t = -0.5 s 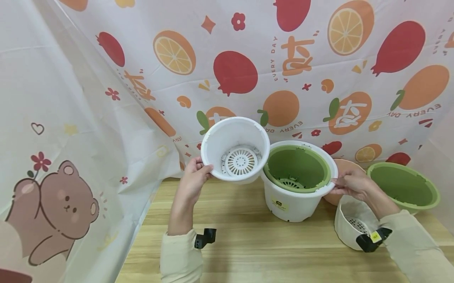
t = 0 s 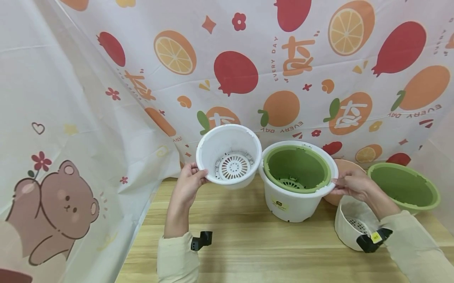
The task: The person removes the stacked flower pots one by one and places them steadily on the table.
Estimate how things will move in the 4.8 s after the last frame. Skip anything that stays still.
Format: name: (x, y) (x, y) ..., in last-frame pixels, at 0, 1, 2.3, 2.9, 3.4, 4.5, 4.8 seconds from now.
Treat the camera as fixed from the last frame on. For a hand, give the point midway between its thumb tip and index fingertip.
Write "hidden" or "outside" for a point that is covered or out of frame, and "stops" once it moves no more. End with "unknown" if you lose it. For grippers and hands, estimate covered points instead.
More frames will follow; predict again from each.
small white flower pot: (229, 156) (230, 173) (237, 182) (239, 181) (239, 179) stops
left hand: (193, 167) (198, 182) (209, 187) (211, 185) (213, 183) (208, 179) (207, 176)

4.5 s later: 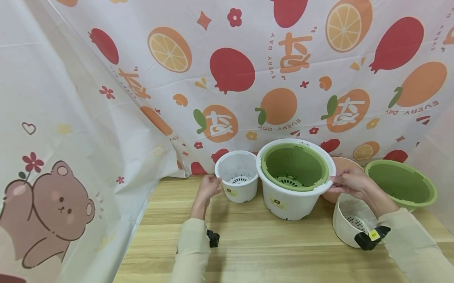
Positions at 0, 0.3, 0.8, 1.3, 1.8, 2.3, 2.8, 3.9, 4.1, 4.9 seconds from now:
left hand: (205, 178) (204, 175) (213, 172) (222, 172) (233, 172) (244, 170) (251, 168) (258, 170) (259, 170) (253, 170)

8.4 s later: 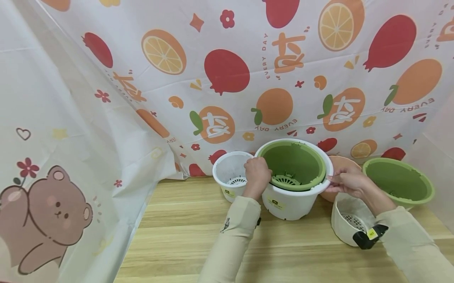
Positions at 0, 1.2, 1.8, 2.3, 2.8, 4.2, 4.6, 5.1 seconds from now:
left hand: (255, 171) (251, 171) (251, 171) (252, 171) (251, 170) (248, 164) stops

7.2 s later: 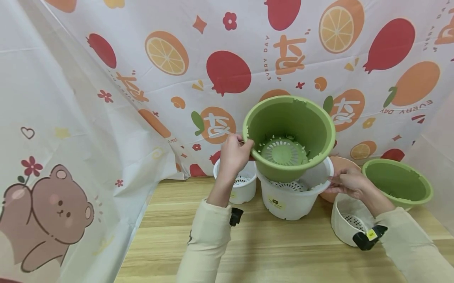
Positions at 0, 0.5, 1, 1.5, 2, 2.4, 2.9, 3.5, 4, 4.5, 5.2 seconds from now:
green flower pot: (289, 139) (280, 139) (263, 138) (240, 142) (221, 149) (206, 155) (189, 159) (180, 165) (179, 170) (182, 175) (187, 183)
left hand: (239, 142) (229, 143) (213, 143) (193, 149) (173, 157) (161, 163) (144, 167) (140, 176) (140, 182) (145, 188) (151, 196)

